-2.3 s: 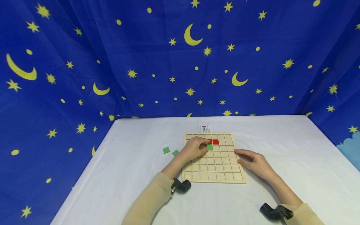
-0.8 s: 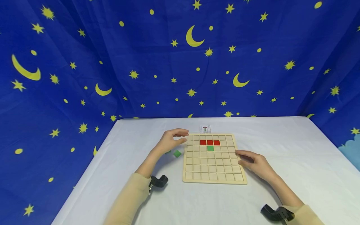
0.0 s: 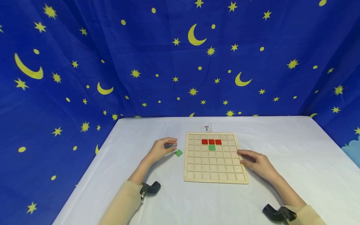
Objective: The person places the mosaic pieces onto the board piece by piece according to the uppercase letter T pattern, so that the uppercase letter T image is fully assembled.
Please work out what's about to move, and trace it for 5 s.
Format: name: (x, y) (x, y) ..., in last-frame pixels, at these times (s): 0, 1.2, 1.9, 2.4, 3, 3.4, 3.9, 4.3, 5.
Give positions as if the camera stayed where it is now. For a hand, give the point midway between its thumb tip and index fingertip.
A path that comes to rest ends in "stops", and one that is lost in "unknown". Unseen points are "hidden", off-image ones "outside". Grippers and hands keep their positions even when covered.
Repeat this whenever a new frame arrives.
green square mosaic tile: (179, 153) (178, 150) (177, 144) (182, 137) (195, 136) (204, 139) (211, 143) (213, 148) (213, 153)
left hand: (175, 144) (177, 149) (176, 142) (181, 136) (195, 135) (204, 138) (211, 141) (213, 145) (213, 152)

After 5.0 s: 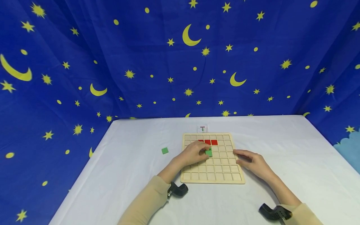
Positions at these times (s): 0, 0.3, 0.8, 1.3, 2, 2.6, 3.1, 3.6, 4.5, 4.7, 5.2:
green square mosaic tile: (165, 151) (165, 151) (165, 151) (165, 151) (165, 151) (165, 151) (165, 151) (165, 151) (164, 148) (165, 144) (172, 140)
left hand: (209, 153) (209, 153) (209, 153) (209, 142) (182, 137) (168, 139) (162, 144) (162, 149) (162, 145) (162, 142) (169, 137)

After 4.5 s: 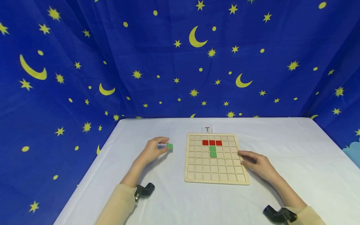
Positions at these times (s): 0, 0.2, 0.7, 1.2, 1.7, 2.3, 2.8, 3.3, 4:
green square mosaic tile: (169, 147) (170, 143) (177, 140) (189, 141) (203, 145) (215, 152) (214, 157) (214, 161) hidden
left hand: (167, 144) (167, 141) (174, 137) (187, 138) (201, 142) (214, 149) (213, 155) (213, 158) unknown

